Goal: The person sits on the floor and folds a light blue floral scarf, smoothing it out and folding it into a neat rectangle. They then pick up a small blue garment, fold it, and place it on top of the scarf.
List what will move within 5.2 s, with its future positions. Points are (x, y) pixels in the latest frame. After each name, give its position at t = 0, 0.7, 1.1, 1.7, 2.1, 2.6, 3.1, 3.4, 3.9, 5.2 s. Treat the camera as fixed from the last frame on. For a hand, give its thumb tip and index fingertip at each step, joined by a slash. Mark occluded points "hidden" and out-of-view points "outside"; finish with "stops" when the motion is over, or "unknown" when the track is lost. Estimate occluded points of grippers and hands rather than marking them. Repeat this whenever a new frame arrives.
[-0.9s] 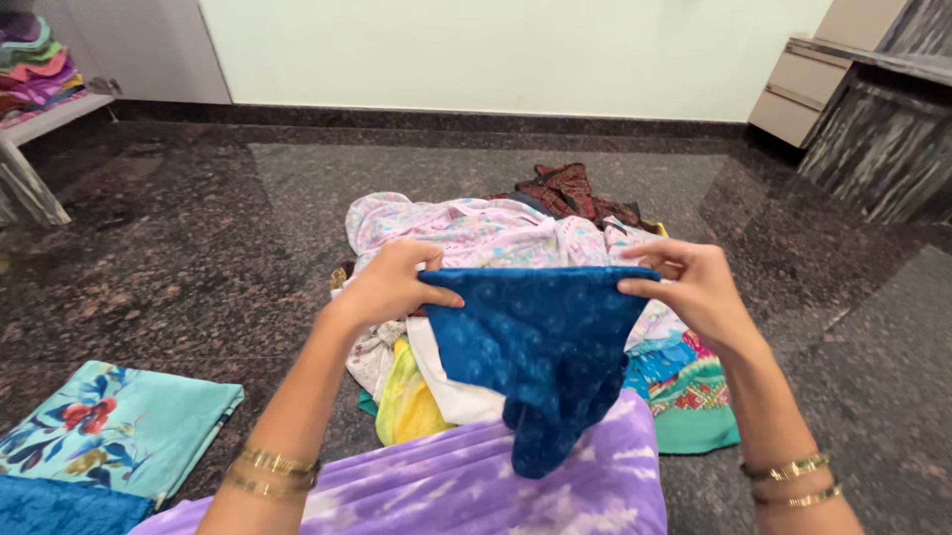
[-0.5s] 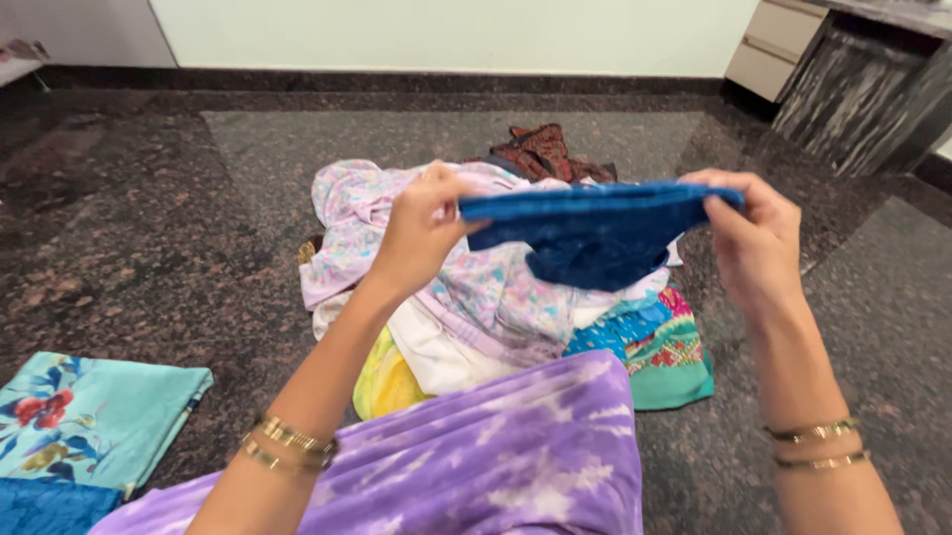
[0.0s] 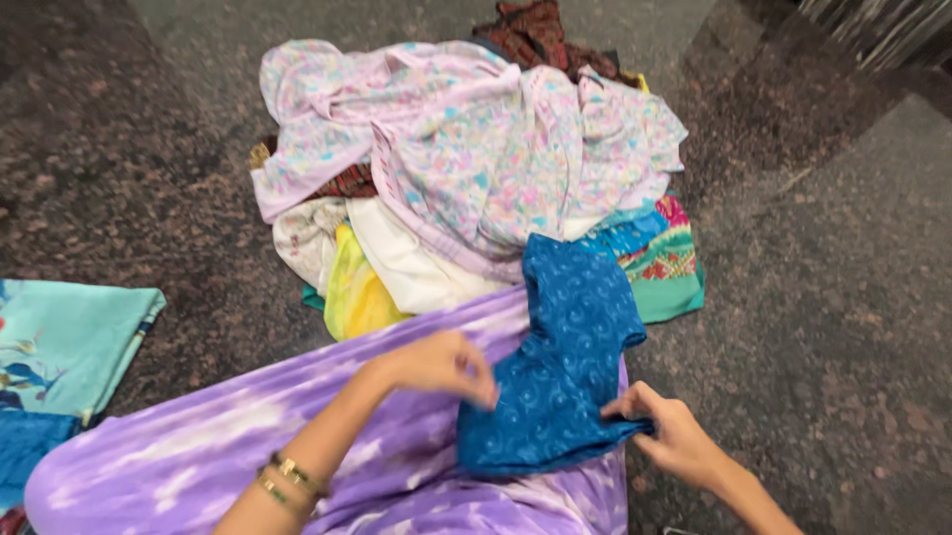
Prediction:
small blue patterned blouse: (558, 372) (558, 349) (604, 310) (570, 338) (547, 321) (503, 330) outside outside outside outside
light blue floral scarf: (62, 364) (62, 364) (62, 364) (62, 364) (62, 364) (62, 364) (62, 364) (62, 364) (62, 364) outside
left hand: (484, 396)/(485, 392) (536, 332)/(535, 307) (500, 346)/(539, 319) (513, 342)/(509, 316) (542, 349)/(531, 343) (475, 285)/(455, 270) outside/(21, 348) outside outside outside
right hand: (642, 438)/(628, 412) (585, 427)/(566, 398) (648, 337)/(634, 343) (599, 409)/(621, 382) (611, 320)/(626, 298) (510, 335)/(499, 299) (31, 454)/outside outside outside outside

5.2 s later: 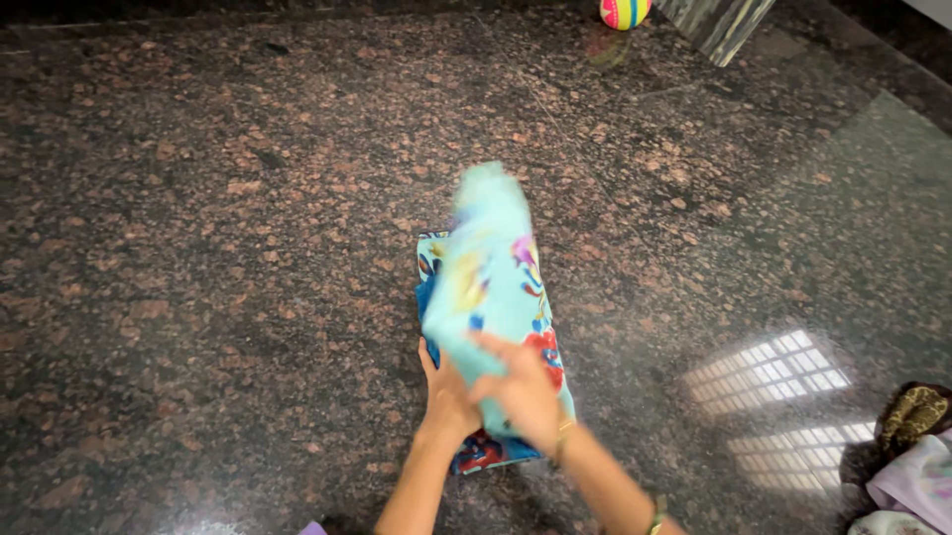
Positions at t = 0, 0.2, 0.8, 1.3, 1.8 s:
small blue patterned blouse: (427, 309) (448, 389) hidden hidden hidden
light blue floral scarf: (494, 305) (490, 326) (488, 319) (502, 313) (539, 333)
left hand: (502, 381)/(499, 333) (446, 348)/(448, 319) (453, 333)/(434, 339) (464, 346)/(417, 310) (536, 424)/(530, 337)
right hand: (478, 390)/(475, 338) (478, 395)/(465, 352) (447, 399)/(480, 336) (525, 393)/(497, 357) (599, 373)/(589, 329)

